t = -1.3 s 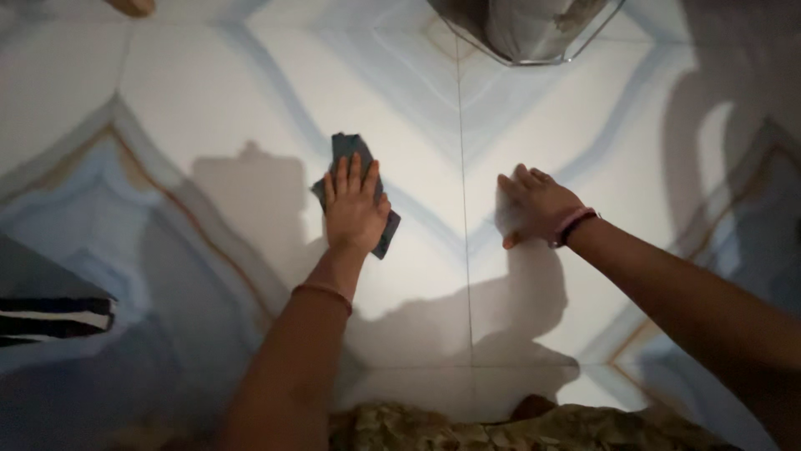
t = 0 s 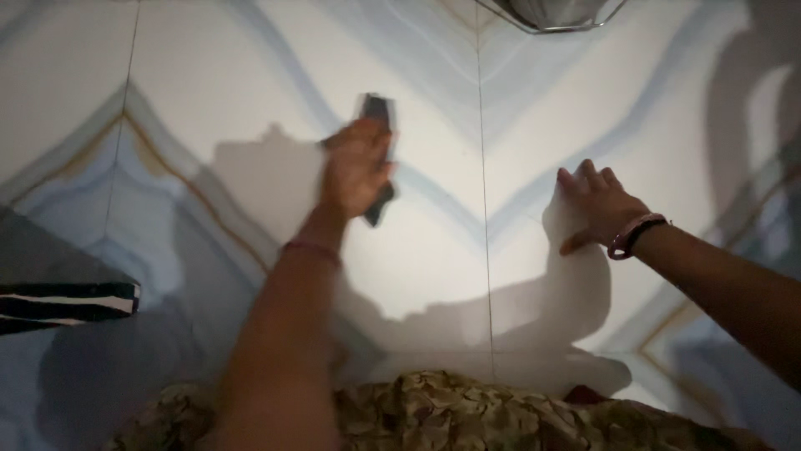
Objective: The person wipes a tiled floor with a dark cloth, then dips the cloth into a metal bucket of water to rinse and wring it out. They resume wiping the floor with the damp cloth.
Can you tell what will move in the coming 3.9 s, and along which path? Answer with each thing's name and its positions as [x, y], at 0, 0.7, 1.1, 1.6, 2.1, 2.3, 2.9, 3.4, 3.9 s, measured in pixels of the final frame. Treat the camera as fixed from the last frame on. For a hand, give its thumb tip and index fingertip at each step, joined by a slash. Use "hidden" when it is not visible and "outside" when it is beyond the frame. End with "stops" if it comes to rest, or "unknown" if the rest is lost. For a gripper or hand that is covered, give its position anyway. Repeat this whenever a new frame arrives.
dark cloth: [367, 157] [416, 173] [264, 177] [203, 273] [402, 217] [445, 204] [341, 110] [551, 152] [410, 233]
left hand: [387, 171]/[386, 138] [440, 174]/[420, 140] [287, 179]/[271, 152] [223, 263]/[186, 248] [430, 220]/[407, 185] [473, 211]/[463, 172] [365, 113]/[358, 86] [559, 154]/[558, 155] [417, 216]/[423, 223]
right hand: [564, 251]/[563, 173] [555, 249]/[546, 169] [554, 257]/[548, 181] [548, 256]/[547, 180] [562, 256]/[561, 179] [568, 263]/[563, 190] [571, 259]/[561, 188] [575, 257]/[573, 184] [576, 266]/[567, 202]

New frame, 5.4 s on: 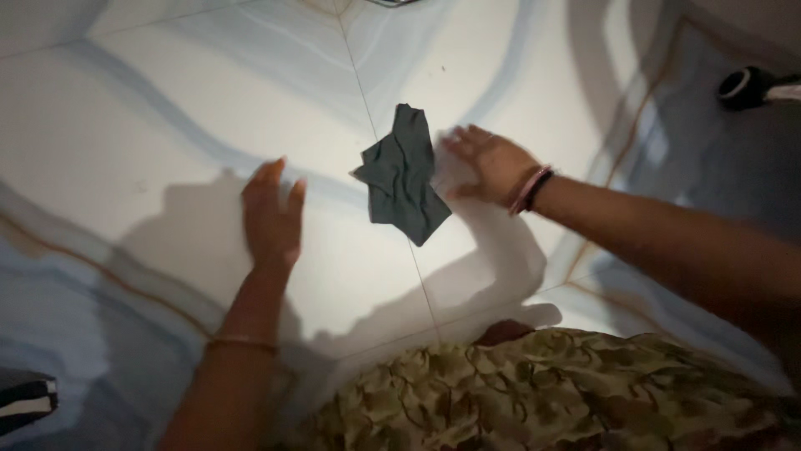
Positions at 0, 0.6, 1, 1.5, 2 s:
dark cloth: [403, 175] [454, 138] [510, 81] [421, 195] [520, 120]
left hand: [307, 185]/[287, 163] [323, 220]/[302, 191] [320, 217]/[301, 187] [314, 217]/[297, 186] [308, 212]/[290, 181]
right hand: [449, 201]/[443, 137] [430, 190]/[426, 131] [475, 105]/[489, 59] [419, 224]/[395, 190] [498, 142]/[501, 101]

